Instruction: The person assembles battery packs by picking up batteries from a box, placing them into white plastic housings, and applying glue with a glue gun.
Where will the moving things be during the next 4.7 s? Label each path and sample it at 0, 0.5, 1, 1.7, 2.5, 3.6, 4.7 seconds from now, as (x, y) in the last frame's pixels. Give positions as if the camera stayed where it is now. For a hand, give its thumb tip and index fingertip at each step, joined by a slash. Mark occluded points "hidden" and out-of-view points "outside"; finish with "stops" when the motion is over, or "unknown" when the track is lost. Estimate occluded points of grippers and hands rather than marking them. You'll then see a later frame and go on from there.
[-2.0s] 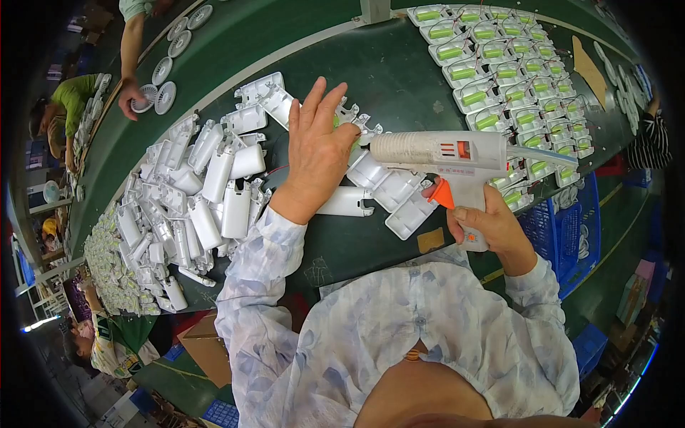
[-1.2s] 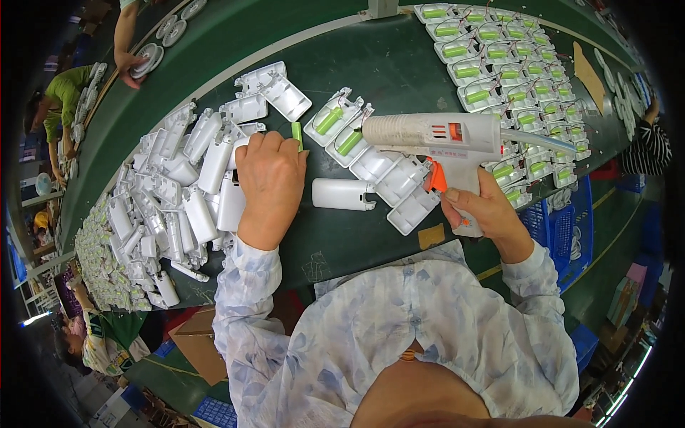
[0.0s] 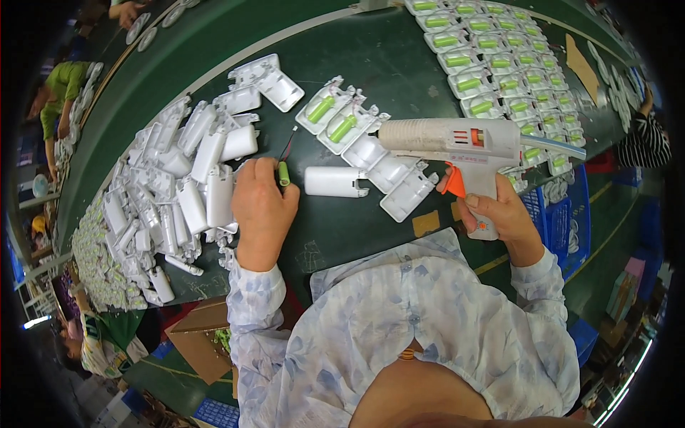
white hot glue gun: (467, 149) (460, 165) (465, 160) (466, 163) (471, 172) (467, 169) (474, 166)
green battery with wires: (284, 173) (302, 174) (292, 181) (278, 191) (367, 146) stops
left hand: (282, 182)/(274, 167) (297, 171)/(291, 155) (314, 163)/(292, 153) (272, 171)/(270, 168) (369, 136)/(372, 137) (354, 180)/(350, 160) (340, 162)/(329, 144)
right hand: (470, 196)/(455, 180) (463, 210)/(451, 199) (465, 208)/(456, 204) (463, 212)/(450, 197) (470, 216)/(451, 195) (462, 210)/(452, 201) (470, 213)/(450, 191)

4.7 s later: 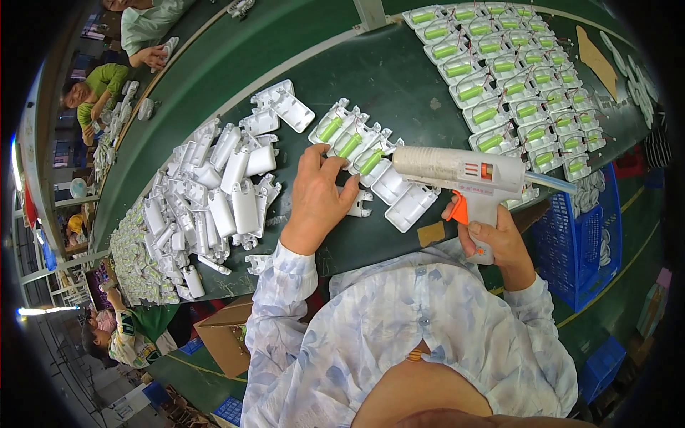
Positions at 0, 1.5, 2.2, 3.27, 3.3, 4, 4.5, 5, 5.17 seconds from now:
white hot glue gun: (476, 180) (487, 186) (499, 180) (500, 173) (500, 175) (494, 170) (494, 168) stops
white housing with green battery: (332, 125) (353, 104) (384, 42) stops
white plastic housing: (352, 142) (363, 123) (393, 60) stops
white plastic housing: (375, 160) (384, 145) (406, 78) stops
white plastic housing: (360, 203) (360, 203) (360, 203) (361, 204) (359, 206) (385, 156) (368, 162) stops
white plastic housing: (292, 111) (292, 111) (292, 111) (292, 111) (292, 111) (292, 111) (292, 111) (333, 117) (348, 130)
green battery with wires: (350, 146) (363, 125) (393, 60) stops
green battery with wires: (371, 162) (375, 148) (401, 79) (408, 80) stops
left hand: (353, 180)/(342, 164) (353, 143)/(349, 143) (382, 73)/(376, 71) (364, 215)/(370, 189) (358, 216)/(364, 189) (383, 173)/(383, 160) (350, 149)/(352, 143) (320, 137)/(316, 134) (334, 150)/(334, 144)
right hand: (471, 226)/(455, 205) (478, 229)/(462, 205) (493, 224)/(473, 190) (493, 217)/(472, 182) (494, 218)/(473, 182) (487, 212)/(470, 179) stops

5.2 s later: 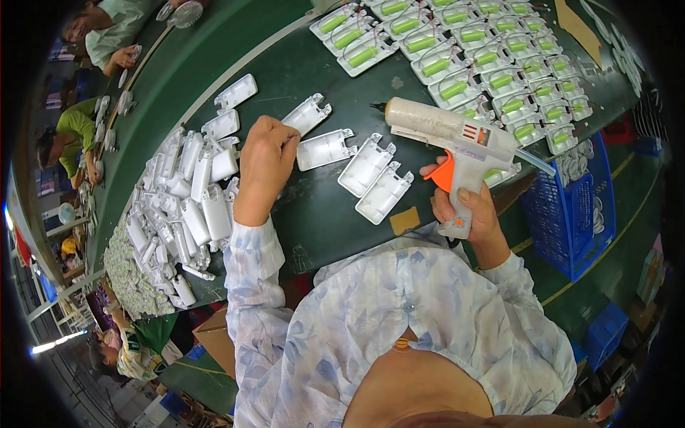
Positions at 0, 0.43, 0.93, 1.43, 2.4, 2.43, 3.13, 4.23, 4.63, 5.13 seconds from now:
white hot glue gun: (462, 140) (466, 141) (474, 135) (481, 116) (474, 120) (473, 120) (469, 119) (461, 124) (462, 132) (469, 134)
white plastic housing: (325, 150) (342, 146) (338, 158) stops
white plastic housing: (305, 117) (325, 121) (324, 130) stops
bunch of green batteries: hidden hidden hidden hidden hidden hidden (276, 305) (247, 353) (208, 316) (247, 198)
left hand: (294, 139)/(293, 133) (321, 146)/(314, 142) (166, 303)/(169, 296) (292, 302)/(271, 303) (291, 292)/(276, 286) (291, 292)/(277, 286) (287, 294)/(277, 292) (236, 357)/(231, 355) (203, 304)/(196, 299) (229, 212)/(225, 195)
right hand: (462, 188)/(440, 155) (463, 190)/(441, 155) (484, 182)/(462, 141) (488, 160)/(468, 129) (482, 159)/(459, 129) (480, 158)/(458, 129) (479, 154)/(456, 125) (468, 166)/(447, 134) (468, 173)/(447, 140) (475, 180)/(452, 146)

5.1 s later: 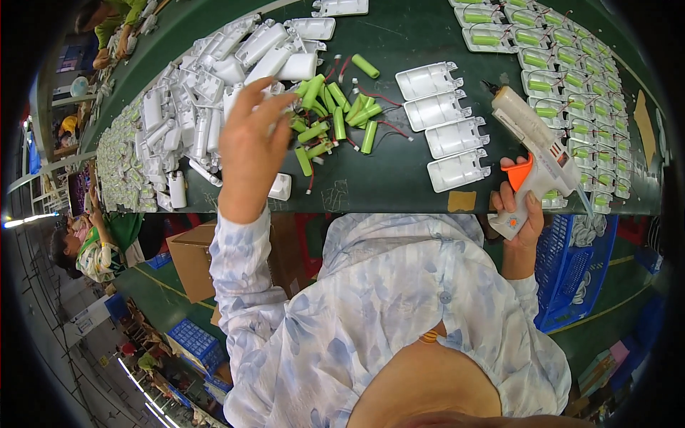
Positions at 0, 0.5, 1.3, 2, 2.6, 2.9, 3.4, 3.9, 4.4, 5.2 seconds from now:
white hot glue gun: (539, 153) (537, 153) (519, 134) (502, 121) (513, 131) (516, 138) (520, 130) (514, 121) (520, 130) (526, 154)
green battery with wires: (365, 66) (365, 66) (368, 50) (391, 65) (413, 82) (419, 89) (421, 80) stops
left hand: (281, 117)/(289, 96) (352, 92)/(354, 84) (344, 52)/(370, 31) (371, 65)/(380, 58) (420, 66)/(426, 65) (424, 76)/(437, 77) (392, 63)/(396, 58) (366, 140)/(366, 127) (369, 127)/(364, 120) (369, 125)/(368, 121)
right hand: (531, 193)/(519, 156) (528, 194)/(516, 157) (505, 182)/(497, 165) (493, 168)/(489, 160) (500, 175)/(489, 164) (502, 183)/(489, 165) (503, 172)/(496, 162) (497, 161)/(491, 152) (506, 170)/(497, 154) (515, 198)/(501, 179)

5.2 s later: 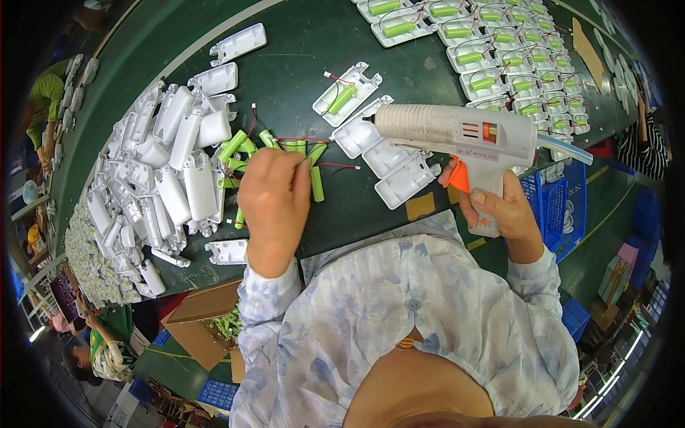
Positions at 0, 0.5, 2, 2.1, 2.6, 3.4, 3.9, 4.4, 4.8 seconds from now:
white hot glue gun: (474, 141) (476, 147) (467, 155) (467, 155) (471, 159) (473, 161) (470, 149) (478, 158) (479, 160)
green battery with wires: hidden hidden (273, 108) (273, 108) (333, 138) (362, 129) stops
left hand: (304, 164)/(301, 162) (252, 166)/(251, 164) (286, 103)/(285, 92) (284, 101)/(283, 92) (322, 115)/(326, 108) (354, 115)/(366, 100) (328, 198)/(325, 178) (322, 200)/(296, 171) (319, 176)/(323, 156)
right hand: (473, 192)/(454, 174) (476, 201)/(455, 171) (466, 206)/(450, 190) (466, 204)/(449, 189) (469, 206)/(450, 187) (471, 210)/(450, 189) (463, 196)/(449, 187) (473, 206)/(457, 184) (475, 211)/(456, 183)

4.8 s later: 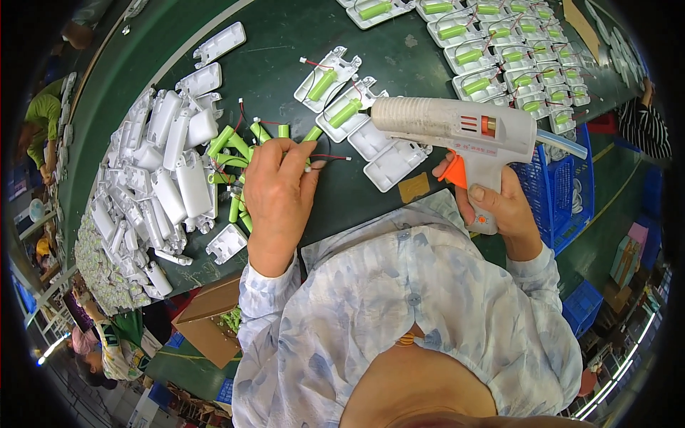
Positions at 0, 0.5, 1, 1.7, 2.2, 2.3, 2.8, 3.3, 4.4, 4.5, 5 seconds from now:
white hot glue gun: (472, 135) (475, 163) (483, 160) (482, 158) (486, 163) (486, 164) (487, 158) (486, 158) (480, 162) (480, 163) (492, 154)
white plastic housing: (371, 140) (371, 140) (371, 140) (371, 140) (371, 140) (371, 140) (371, 140) (371, 140) (389, 131) (392, 131) (417, 107)
white plastic housing: (347, 111) (347, 111) (347, 111) (347, 111) (347, 111) (347, 111) (347, 111) (347, 111) (352, 104) (356, 103) (385, 77)
white plastic housing: (326, 80) (326, 80) (326, 80) (326, 80) (326, 80) (326, 80) (326, 80) (326, 80) (330, 75) (334, 73) (367, 46)
green battery with wires: (322, 86) (322, 86) (322, 86) (322, 86) (322, 86) (322, 86) (322, 86) (322, 86) (327, 82) (331, 80) (364, 51)
green battery with wires: (345, 113) (345, 113) (345, 113) (345, 113) (345, 113) (345, 113) (345, 113) (345, 113) (348, 108) (352, 107) (382, 80)
green battery with wires: (311, 136) (308, 138) (321, 189) (322, 182) (380, 132) (380, 133) (374, 133) (374, 133) (374, 131) (376, 131) (399, 107)
left hand: (308, 164)/(309, 143) (286, 167)/(297, 140) (321, 188)/(339, 169) (336, 188)/(342, 176) (368, 123)/(379, 116) (371, 123)/(383, 116) (355, 140)/(360, 125) (337, 159)/(337, 141) (329, 145)/(330, 120) (340, 148)/(336, 120) (363, 117)/(362, 88)
right hand: (471, 189)/(450, 161) (476, 210)/(462, 171) (479, 208)/(465, 188) (482, 207)/(461, 178) (485, 212)/(465, 177) (486, 213)/(465, 178) (482, 205)/(467, 181) (478, 205)/(465, 192) (479, 208)/(457, 181) (479, 207)/(458, 182) (485, 199)/(470, 178)

